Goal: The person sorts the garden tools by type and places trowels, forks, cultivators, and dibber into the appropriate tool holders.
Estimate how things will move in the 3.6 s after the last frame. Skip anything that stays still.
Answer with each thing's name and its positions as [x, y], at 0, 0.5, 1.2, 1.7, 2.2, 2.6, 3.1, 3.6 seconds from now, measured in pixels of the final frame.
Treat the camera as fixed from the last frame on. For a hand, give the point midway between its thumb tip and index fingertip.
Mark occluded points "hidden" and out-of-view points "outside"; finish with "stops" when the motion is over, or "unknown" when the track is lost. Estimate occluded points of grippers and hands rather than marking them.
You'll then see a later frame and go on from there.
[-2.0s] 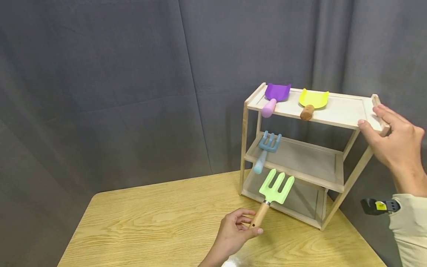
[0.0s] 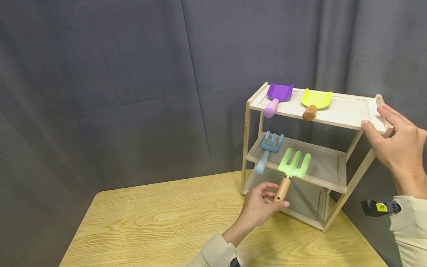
green garden fork with wooden handle: [290, 174] [293, 170] [296, 164] [296, 160] stops
left hand: [281, 193] [284, 187] [289, 180] [290, 176] [293, 177] [296, 175] [295, 173] [295, 170]

